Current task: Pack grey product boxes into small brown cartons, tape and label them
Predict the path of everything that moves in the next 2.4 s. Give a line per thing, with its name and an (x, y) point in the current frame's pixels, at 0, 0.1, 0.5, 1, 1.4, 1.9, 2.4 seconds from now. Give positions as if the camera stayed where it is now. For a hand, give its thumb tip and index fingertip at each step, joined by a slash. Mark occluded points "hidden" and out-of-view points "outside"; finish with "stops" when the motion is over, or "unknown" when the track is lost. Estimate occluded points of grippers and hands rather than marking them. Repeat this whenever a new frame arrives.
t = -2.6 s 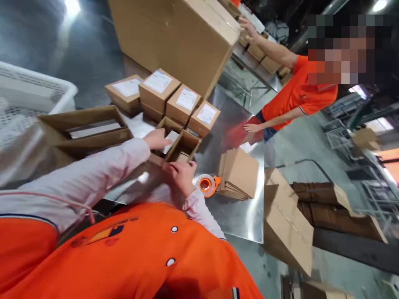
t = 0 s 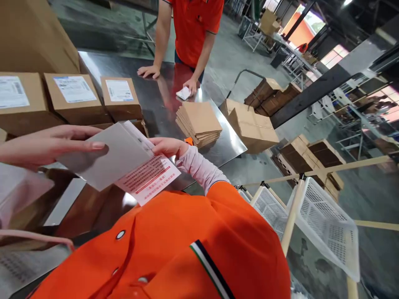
grey product box with leaflet: (109, 156) (110, 155) (112, 152) (119, 149) (144, 148) (149, 150) (123, 134)
left hand: (109, 146)/(112, 141) (112, 147)/(113, 140) (108, 149)/(110, 136) (117, 146)/(114, 140) (142, 154)/(133, 146) (137, 157)/(142, 150) (125, 138)/(119, 136)
right hand: (147, 158)/(134, 150) (148, 158)/(136, 151) (152, 154)/(140, 146) (154, 138)/(148, 142) (160, 140)/(145, 144) (155, 131)/(147, 141) (151, 137)/(149, 138)

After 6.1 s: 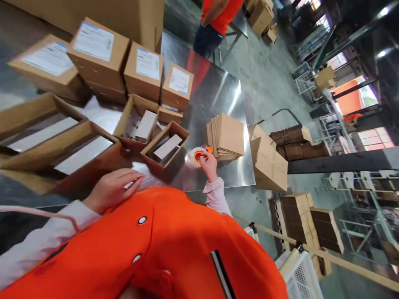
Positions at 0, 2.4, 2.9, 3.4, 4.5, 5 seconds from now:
orange tape dispenser: (198, 156) (146, 188) (147, 176) (147, 162) hidden hidden
small brown carton: (165, 152) (172, 165) (173, 160) (178, 161) hidden (188, 162)
left hand: (137, 177)/(137, 181) (149, 179)/(142, 159) unknown
right hand: (200, 157)/(199, 156) (171, 160)/(167, 152) (169, 164)/(163, 155) (174, 163)/(166, 155) unknown

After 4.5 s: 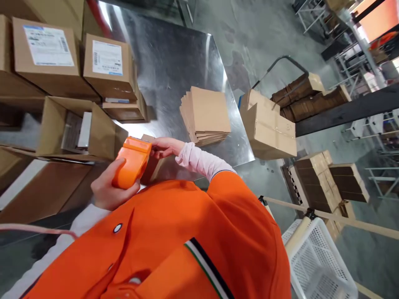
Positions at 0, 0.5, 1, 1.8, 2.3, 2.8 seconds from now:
orange tape dispenser: hidden hidden (138, 166) (145, 153) stops

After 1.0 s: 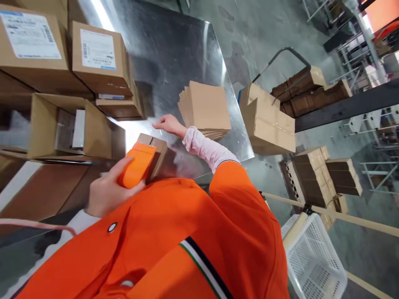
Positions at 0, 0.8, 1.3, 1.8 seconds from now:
orange tape dispenser: (137, 165) (144, 152) stops
small brown carton: (153, 155) (159, 163) (155, 161) (151, 161)
left hand: (140, 174)/(126, 155) (145, 158)/(142, 145) stops
right hand: (149, 124)/(157, 132) (135, 135)/(144, 137) (134, 137)/(146, 146) (133, 137)/(146, 146)

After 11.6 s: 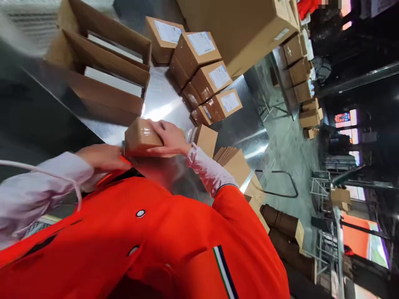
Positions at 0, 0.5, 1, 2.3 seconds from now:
orange tape dispenser: hidden (64, 131) (50, 127) (67, 129)
medium brown carton: (145, 138) (188, 139) stops
long brown carton: (103, 85) (103, 85) hidden (114, 123)
right hand: (154, 146)/(153, 131) (111, 91)/(112, 86) unknown

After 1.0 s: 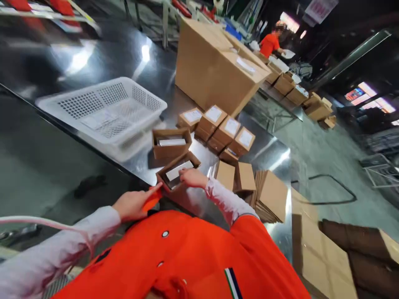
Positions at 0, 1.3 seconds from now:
left hand: (143, 209)/(158, 184) (165, 204)/(167, 183)

